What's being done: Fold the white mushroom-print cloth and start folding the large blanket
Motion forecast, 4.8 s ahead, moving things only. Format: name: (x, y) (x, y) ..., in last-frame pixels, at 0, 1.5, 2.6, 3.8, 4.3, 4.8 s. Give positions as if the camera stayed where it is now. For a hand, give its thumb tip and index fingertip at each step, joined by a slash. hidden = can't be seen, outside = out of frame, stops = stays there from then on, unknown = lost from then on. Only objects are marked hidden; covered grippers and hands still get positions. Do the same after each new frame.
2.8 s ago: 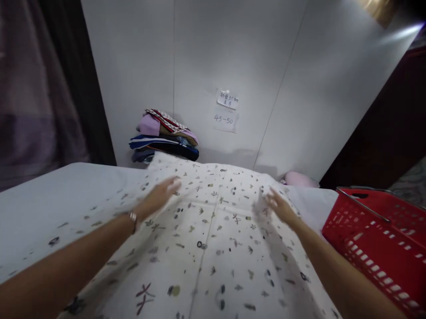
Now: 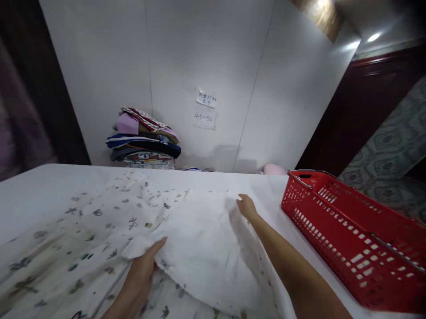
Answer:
white patterned cloth: (156, 248) (74, 314) (83, 311) (83, 311) (70, 311) (68, 310)
left hand: (167, 237)/(160, 230) (181, 250)/(176, 254) (182, 253)/(191, 256) (182, 263)/(188, 241) (190, 263)/(188, 238) (189, 243)/(196, 231)
right hand: (238, 201)/(237, 197) (188, 251)/(185, 257) (189, 255)/(183, 252) (193, 254)/(185, 255) (189, 261)/(182, 253) (217, 231)/(215, 236)

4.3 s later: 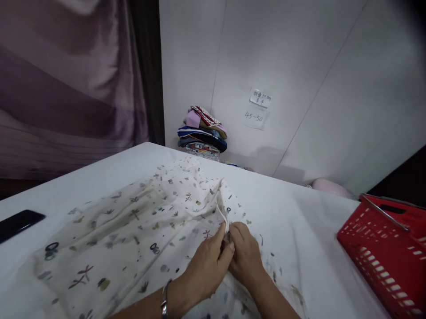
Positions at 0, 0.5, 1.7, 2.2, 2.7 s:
white patterned cloth: (156, 237) (156, 236) (193, 254) (198, 250) (215, 248)
left hand: (230, 245)/(229, 223) (232, 228)/(238, 220) (211, 221)/(213, 222) (230, 200)/(232, 200) (222, 191)/(217, 191)
right hand: (228, 243)/(224, 234) (259, 227)/(256, 232) unknown

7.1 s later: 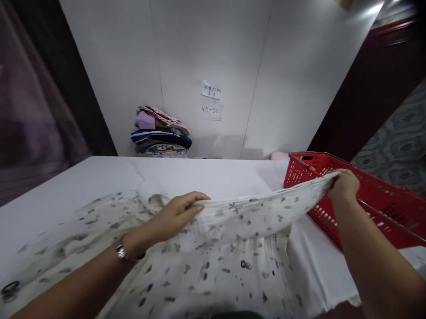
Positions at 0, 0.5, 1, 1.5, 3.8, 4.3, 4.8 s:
white patterned cloth: (190, 253) (170, 268) (171, 265) (176, 271) (180, 270) (180, 267) (190, 263)
left hand: (202, 206)/(207, 202) (224, 220)/(232, 213) (204, 221)/(208, 219) (206, 225)/(202, 223) (101, 235)/(121, 220) (105, 267)/(122, 236) (144, 208)/(144, 210)

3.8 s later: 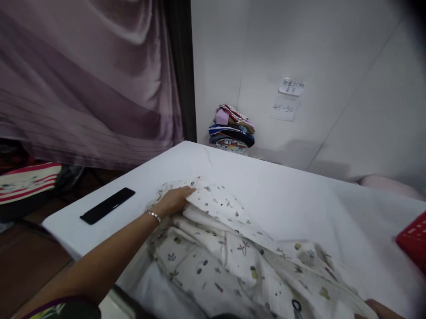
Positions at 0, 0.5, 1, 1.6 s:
white patterned cloth: (230, 257) (230, 255) (242, 259) (239, 255)
left hand: (185, 197)/(197, 191) (184, 221)/(196, 203) (214, 189)/(213, 190) (200, 217)/(217, 212)

